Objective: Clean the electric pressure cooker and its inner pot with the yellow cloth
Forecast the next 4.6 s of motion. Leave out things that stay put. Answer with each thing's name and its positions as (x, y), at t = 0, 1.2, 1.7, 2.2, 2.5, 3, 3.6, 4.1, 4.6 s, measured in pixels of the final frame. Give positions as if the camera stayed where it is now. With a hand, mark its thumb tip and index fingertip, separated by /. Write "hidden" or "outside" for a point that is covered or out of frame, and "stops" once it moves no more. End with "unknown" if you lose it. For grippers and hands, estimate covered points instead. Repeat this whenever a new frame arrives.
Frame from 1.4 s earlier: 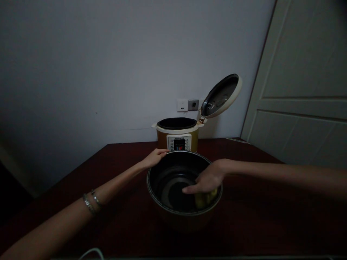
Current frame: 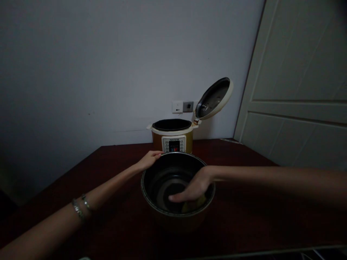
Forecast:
yellow cloth: (194, 204) hidden (175, 204) (170, 207) (166, 203) (184, 166) (163, 199) (159, 189) (166, 170)
dark metal inner pot: (178, 191) (177, 190) (179, 192) (180, 192) (181, 193) (185, 191) (182, 190) stops
left hand: (163, 155)/(166, 154) (162, 155)/(165, 150) (169, 195)/(180, 202) (184, 210)/(181, 220) (161, 204)/(157, 207) (171, 169)/(171, 178) (170, 202)/(169, 207) (151, 187)/(156, 190) (157, 177)/(157, 179)

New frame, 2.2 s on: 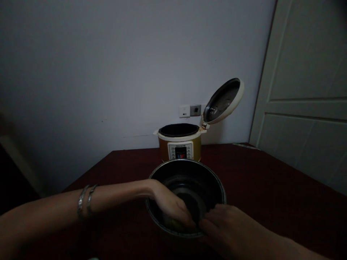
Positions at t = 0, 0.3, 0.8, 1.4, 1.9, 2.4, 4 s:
yellow cloth: (175, 223) (170, 218) (191, 175) (166, 213) (164, 201) (172, 179) (175, 216)
left hand: (189, 228)/(186, 241) (164, 219)/(160, 222) (177, 177)/(177, 188) (174, 217)/(173, 223) (156, 198)/(160, 201) (162, 187)/(162, 188) (178, 160)/(178, 164)
right hand: (206, 239)/(206, 240) (203, 232)/(205, 237) (205, 230)/(205, 240) (207, 231)/(206, 239) (206, 227)/(206, 234) (205, 228)/(208, 236) (165, 201)/(172, 221)

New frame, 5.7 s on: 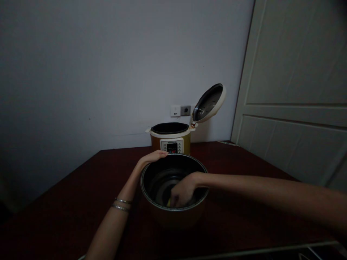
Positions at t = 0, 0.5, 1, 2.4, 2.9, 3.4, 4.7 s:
yellow cloth: (171, 202) (166, 184) hidden (176, 176) (173, 185) (168, 198) (186, 165)
right hand: (177, 214)/(181, 220) (178, 194)/(168, 192) (189, 204)/(191, 205) (174, 200)/(176, 197) (158, 202)/(156, 207) (154, 186)/(158, 197) (200, 179)/(199, 178)

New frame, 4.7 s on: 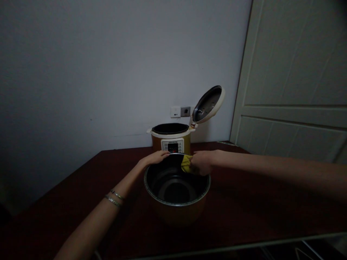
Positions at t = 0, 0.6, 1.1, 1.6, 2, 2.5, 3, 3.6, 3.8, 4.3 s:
yellow cloth: (187, 163) (154, 189) (153, 184) (146, 170) (156, 156) (180, 156) (160, 195) (197, 189) (184, 164) (184, 165)
left hand: (170, 155)/(172, 157) (170, 157)/(170, 158) (168, 156)/(172, 155) (142, 154)/(146, 154) (147, 152)/(150, 151) (156, 157)/(156, 161) stops
right hand: (200, 177)/(200, 176) (148, 182)/(151, 191) (157, 191)/(155, 192) (153, 184)/(143, 175) (162, 164)/(155, 162) (187, 167)/(184, 163) (159, 192)/(163, 198) (202, 190)/(201, 189) (196, 175)/(193, 175) (192, 178)/(192, 174)

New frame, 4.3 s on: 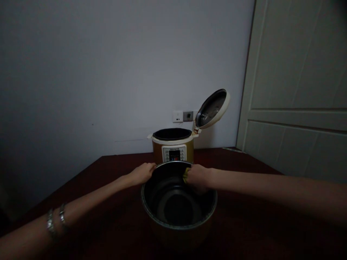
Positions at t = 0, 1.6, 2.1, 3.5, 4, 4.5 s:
yellow cloth: (187, 176) (188, 179) (156, 186) hidden (199, 212) hidden
right hand: (195, 191)/(195, 187) (197, 191)/(196, 189) (155, 182)/(152, 181) unknown

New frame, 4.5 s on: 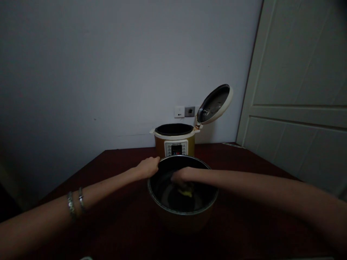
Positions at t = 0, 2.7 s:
left hand: (156, 166)/(158, 165) (175, 154)/(171, 162)

